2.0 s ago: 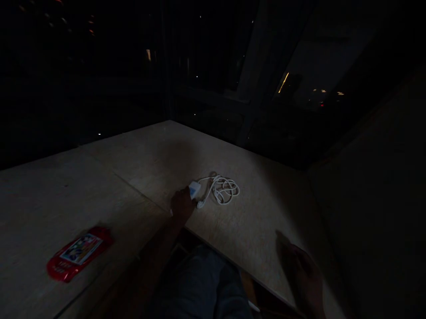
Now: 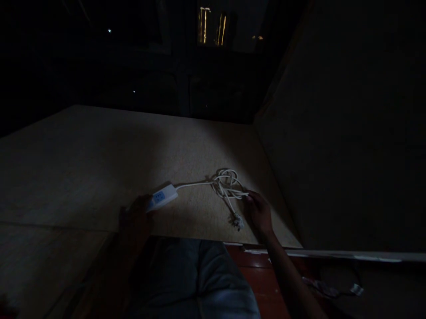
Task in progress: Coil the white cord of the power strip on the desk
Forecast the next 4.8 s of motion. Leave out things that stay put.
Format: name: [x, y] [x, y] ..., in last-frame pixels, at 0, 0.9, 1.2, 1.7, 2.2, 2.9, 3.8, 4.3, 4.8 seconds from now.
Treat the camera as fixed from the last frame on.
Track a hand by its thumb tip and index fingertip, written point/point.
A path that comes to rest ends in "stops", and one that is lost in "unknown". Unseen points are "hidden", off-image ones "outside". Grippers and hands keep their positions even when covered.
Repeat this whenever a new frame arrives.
white power strip with cord: [162, 197] [145, 199] [146, 198] [145, 197] stops
left hand: [151, 211]/[155, 196] [214, 183]/[218, 176] [214, 180]/[214, 179] [211, 177]/[210, 178] [214, 186]/[215, 177] [219, 192]/[220, 180] [208, 183]/[212, 177] [201, 178]/[202, 179] [212, 185]/[203, 196]
right hand: [248, 198]/[244, 195] [242, 193]/[244, 184] [232, 204]/[232, 196] [251, 183]/[255, 179] [241, 187]/[253, 180] [236, 211]/[243, 200] [218, 192]/[226, 183] [217, 184]/[226, 180] [218, 187]/[228, 179]

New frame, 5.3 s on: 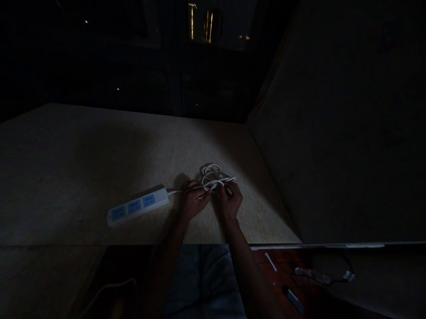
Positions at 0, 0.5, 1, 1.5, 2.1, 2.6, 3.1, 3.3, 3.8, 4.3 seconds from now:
white power strip with cord: [138, 206] [137, 208] [139, 209] [139, 209] [138, 209] [137, 209] [138, 208] [137, 208] [134, 210] [128, 210]
left hand: [210, 190]/[205, 200] [175, 177]/[180, 185] [192, 181]/[182, 168] [203, 191]/[198, 180] [198, 189]/[199, 188] [196, 187]/[198, 186] [196, 185]/[198, 185] [196, 185]/[197, 185] [192, 183]/[193, 184] [186, 182]/[189, 182]
right hand: [221, 185]/[220, 183] [223, 184]/[222, 185] [220, 194]/[218, 193] [220, 197]/[220, 183] [212, 198]/[220, 183] [226, 192]/[229, 182] [229, 166]/[232, 162] [226, 167]/[226, 164] [224, 166]/[228, 173] [223, 165]/[238, 163]

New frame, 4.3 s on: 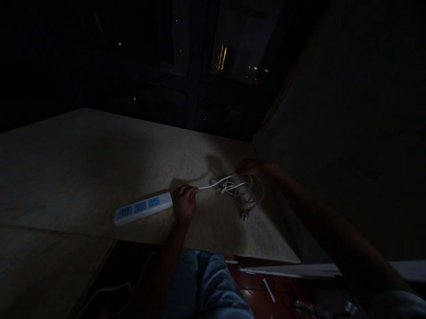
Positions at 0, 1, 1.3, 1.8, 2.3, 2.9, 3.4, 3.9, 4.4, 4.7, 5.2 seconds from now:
white power strip with cord: [143, 208] [134, 197] [131, 190] [135, 189] [133, 191] [132, 192] [134, 193] [137, 193] [138, 194] [139, 195] [145, 199]
left hand: [195, 189]/[198, 190] [186, 187]/[185, 194] [180, 188]/[178, 195] [224, 202]/[226, 187] [216, 221]/[222, 211] [219, 219]/[218, 203] [220, 216]/[218, 201] [221, 205]/[219, 199] [222, 205]/[221, 203] [216, 207]/[216, 203] [203, 210]/[203, 195]
right hand: [230, 177]/[244, 177] [253, 186]/[252, 193] [253, 186]/[254, 193] [256, 199]/[250, 202] [242, 191]/[236, 191] [256, 217]/[255, 209] [266, 217]/[269, 209] [254, 208]/[248, 203] [236, 208]/[232, 206] [238, 207]/[235, 205] [245, 205]/[243, 206]

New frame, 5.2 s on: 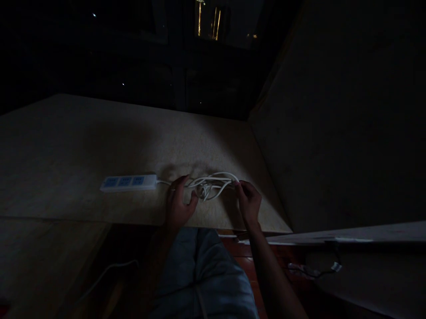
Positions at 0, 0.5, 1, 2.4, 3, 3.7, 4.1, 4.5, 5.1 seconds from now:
white power strip with cord: [128, 183] [131, 183] [129, 183] [130, 183] [128, 186] [125, 180] [113, 175] stops
left hand: [194, 191]/[191, 176] [217, 182]/[217, 183] [147, 177]/[160, 185] [211, 190]/[206, 192] [194, 166]/[195, 171] [192, 154]/[190, 162] [187, 160]/[186, 166] [194, 168]/[196, 159] [209, 159]/[209, 160]
right hand: [236, 183]/[235, 184] [237, 187]/[235, 190] [239, 185]/[237, 188] [222, 202]/[216, 196] [213, 210]/[210, 207] [279, 159]/[284, 162] [266, 136]/[266, 141] [236, 150]/[235, 154] [233, 176]/[233, 169]

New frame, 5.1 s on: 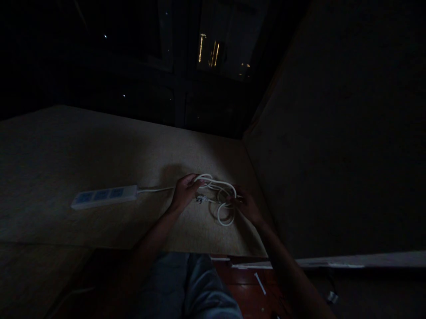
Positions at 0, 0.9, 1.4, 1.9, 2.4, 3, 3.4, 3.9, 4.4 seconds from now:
left hand: [205, 179]/[205, 179] [190, 188]/[189, 188] [183, 204]/[192, 196] [185, 209]/[191, 197] [192, 204]/[191, 192] [171, 198]/[172, 200] [135, 198]/[139, 202] [146, 194]/[149, 195] [159, 209]/[165, 203]
right hand: [228, 197]/[228, 189] [234, 176]/[228, 176] [215, 173]/[209, 174] [212, 186]/[204, 187] [195, 205]/[183, 205] [208, 197]/[205, 194] [219, 206]/[219, 207] [225, 205]/[224, 203] [222, 210]/[224, 203]

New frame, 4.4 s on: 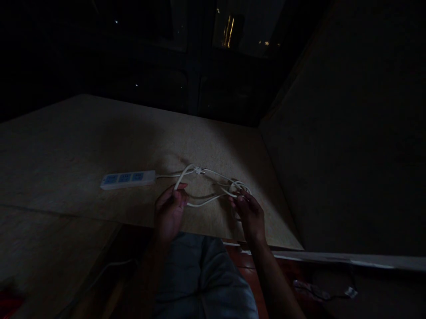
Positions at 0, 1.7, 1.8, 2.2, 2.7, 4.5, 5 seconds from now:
left hand: [179, 192]/[184, 187] [179, 167]/[177, 161] [181, 169]/[180, 163] [184, 180]/[186, 176] [179, 166]/[179, 166] [204, 156]/[199, 157] [186, 165]/[185, 161]
right hand: [239, 198]/[240, 191] [248, 200]/[246, 189] [245, 200]/[243, 187] [238, 195]/[233, 183] unknown

